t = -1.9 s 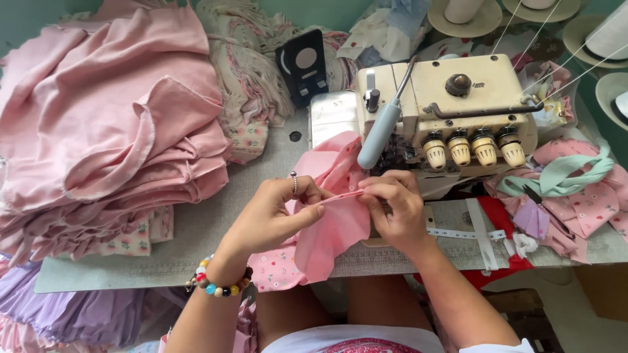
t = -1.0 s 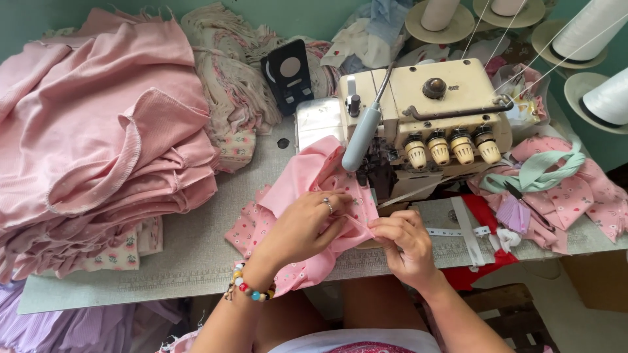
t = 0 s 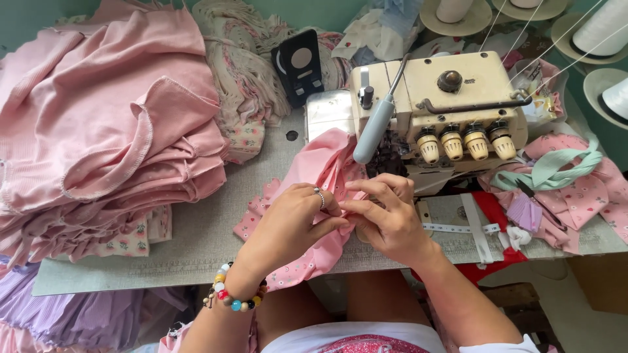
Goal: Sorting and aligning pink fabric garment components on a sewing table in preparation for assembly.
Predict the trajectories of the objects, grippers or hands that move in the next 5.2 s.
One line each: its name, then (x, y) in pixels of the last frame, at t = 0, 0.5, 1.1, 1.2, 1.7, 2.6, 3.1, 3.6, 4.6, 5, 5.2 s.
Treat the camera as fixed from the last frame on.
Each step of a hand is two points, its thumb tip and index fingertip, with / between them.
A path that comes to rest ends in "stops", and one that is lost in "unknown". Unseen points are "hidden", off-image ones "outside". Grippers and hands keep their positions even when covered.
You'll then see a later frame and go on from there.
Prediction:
pink floral garment: (306, 201) (315, 203) (321, 204) (324, 196) (323, 182) (323, 188) (323, 185) (320, 193) (318, 204) stops
left hand: (347, 224)/(335, 219) (349, 240)/(357, 222) (331, 206)/(348, 204) (330, 200)/(350, 193) (346, 218)/(345, 179) (377, 230)/(369, 213) (376, 218)/(365, 205) (287, 199)/(304, 185) (322, 266)/(314, 245) (305, 226)/(287, 230) (303, 228)/(290, 229)
right hand: (346, 216)/(340, 203) (368, 248)/(369, 246) (382, 257)/(385, 255) (379, 243)/(383, 240) (373, 199)/(378, 197) (386, 218)/(377, 215) (380, 200)/(374, 185) (360, 232)/(362, 237) (357, 238)/(347, 215) (334, 221)/(334, 211) (334, 216)/(332, 212)

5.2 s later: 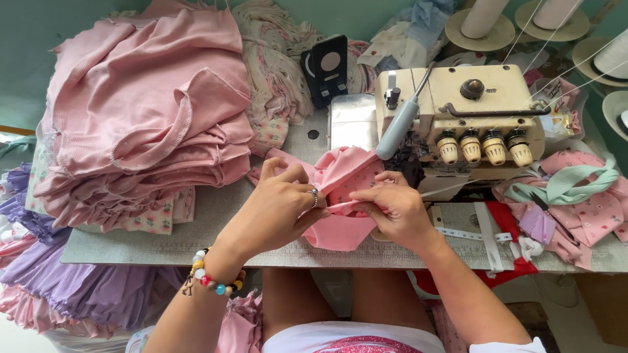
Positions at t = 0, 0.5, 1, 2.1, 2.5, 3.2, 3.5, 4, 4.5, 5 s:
pink floral garment: (339, 194) (334, 191) (330, 195) (340, 192) (339, 183) (347, 185) (346, 176) (335, 175) (339, 178) (343, 180)
left hand: (324, 212)/(312, 213) (324, 225)/(307, 210) (312, 229)/(299, 233) (320, 249)/(310, 253) (373, 213)/(363, 211) (356, 192)/(347, 191) (349, 171)/(338, 172) (336, 213)/(324, 223) (351, 228)/(338, 235) (369, 212)/(363, 211)
right hand: (353, 204)/(352, 200) (338, 226)/(345, 225) (372, 218)/(368, 206) (375, 196)/(374, 194) (393, 211)/(388, 213) (397, 206)/(390, 209) (395, 189)/(392, 184) (372, 197)/(373, 190) (378, 206)/(372, 204) (394, 233)/(391, 229)

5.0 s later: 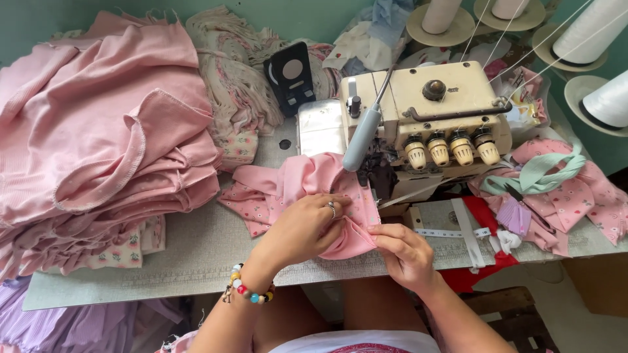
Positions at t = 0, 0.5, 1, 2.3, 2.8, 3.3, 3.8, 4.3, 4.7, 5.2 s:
pink floral garment: (314, 194) (312, 191) (309, 187) (316, 184) (308, 206) (319, 211) (321, 203) (327, 189) (325, 172) (312, 198)
left hand: (343, 225)/(337, 225) (338, 222)/(340, 214) (353, 225)/(350, 221) (325, 204)/(310, 196) (361, 281)/(331, 275) (335, 230)/(340, 235) (340, 217)/(349, 215) (328, 193)/(336, 197) (321, 186)/(336, 178) (364, 262)/(364, 239)
right hand: (371, 243)/(368, 240) (381, 240)/(379, 238) (371, 224)/(368, 222) (367, 201)/(366, 199) (355, 257)/(346, 249) (379, 285)/(375, 284) (386, 268)/(384, 264) (375, 244)/(374, 240) (366, 210)/(370, 208) (363, 237)/(361, 233)

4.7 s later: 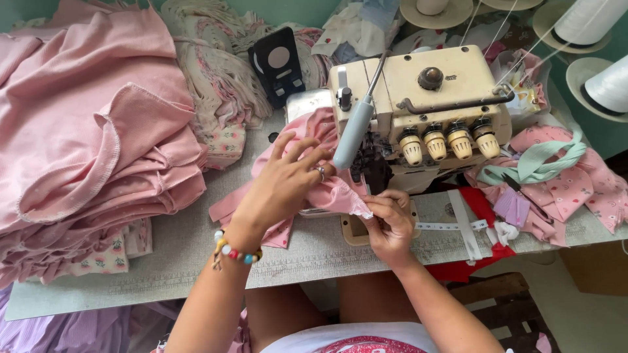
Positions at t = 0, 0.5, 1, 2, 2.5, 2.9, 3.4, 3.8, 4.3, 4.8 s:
pink floral garment: (314, 172) (302, 200) (303, 204) (292, 155) (278, 200) (274, 222) (269, 226) (273, 238) (286, 262) (308, 294)
dark thread snips: (528, 198) (528, 198) (528, 198) (528, 198) (525, 198) (463, 217) (345, 190) (523, 189) (536, 198) (536, 198)
left hand: (310, 187)/(326, 178) (358, 265)/(356, 242) (333, 227)/(333, 233) (323, 162)/(325, 161) (295, 216)/(300, 185) (323, 222)/(321, 218) (326, 225)/(325, 223) (321, 269)/(320, 269) (303, 297)/(306, 289) (313, 312)/(308, 312)
right hand: (359, 211)/(362, 208) (356, 239)/(354, 236) (363, 252)/(357, 253) (365, 214)/(368, 200) (527, 202)/(527, 192) (457, 216)/(460, 212) (345, 195)/(352, 188) (513, 189)/(526, 185) (315, 288)/(317, 253) (330, 277)/(321, 270)

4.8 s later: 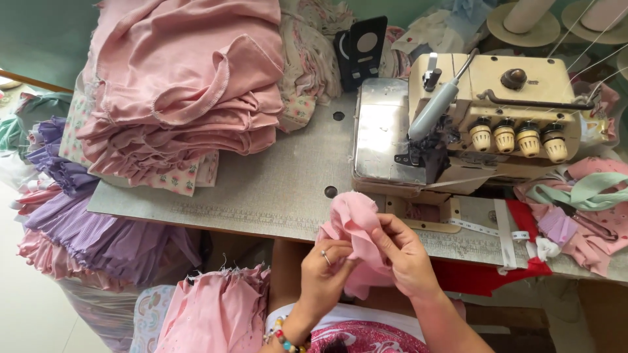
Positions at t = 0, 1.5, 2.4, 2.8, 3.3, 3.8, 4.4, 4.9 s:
pink floral garment: (355, 240) (354, 210) (338, 207) (337, 202) (340, 212) (372, 207) (354, 194) (354, 194)
small pink floral sleeve piece: (610, 178) (610, 178) (610, 178) (610, 178) outside outside (470, 246) (424, 234)
left hand: (358, 255)/(354, 254) (390, 146)/(387, 138) (305, 213)/(289, 203) (294, 188)/(288, 180) (293, 191)/(287, 183) (334, 185)/(333, 177) (421, 261)/(421, 262) (417, 231)/(409, 224)
right hand: (378, 231)/(369, 225) (400, 220)/(397, 207) (406, 327)/(434, 341) (559, 281)/(557, 282) outside (609, 230)/(590, 224) (511, 250)/(500, 244) (411, 239)/(410, 223)

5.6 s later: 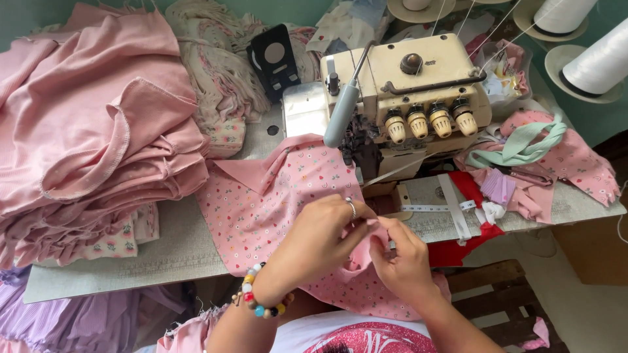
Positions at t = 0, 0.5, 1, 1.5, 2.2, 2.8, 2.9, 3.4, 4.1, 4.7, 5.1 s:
pink floral garment: (294, 206) (311, 221) (305, 231) (306, 232) (311, 221) (307, 214) (307, 213) (305, 207) (309, 197) (299, 198) (300, 198)
small pink floral sleeve piece: (367, 243) (357, 221) (350, 224) (351, 225) (362, 218) (356, 214) (356, 214) (354, 209) (351, 201) (350, 209) (350, 210)
left hand: (366, 225)/(370, 218) (349, 183)/(344, 169) (341, 188)/(337, 173) (344, 187)/(336, 173) (351, 181)/(336, 155) (346, 168)/(329, 158) (345, 168)/(330, 154) (350, 181)/(331, 157) (292, 206)/(285, 170) (339, 179)/(339, 169) (340, 181)/(338, 170)
right hand: (370, 239)/(369, 227) (353, 216)/(375, 199) (352, 202)/(361, 206) (353, 206)/(356, 202) (362, 185)/(353, 178) (352, 178)/(347, 167) (352, 178)/(347, 167) (357, 198)/(357, 181) (357, 213)/(365, 208) (357, 221)/(362, 218) (354, 206)/(367, 195)

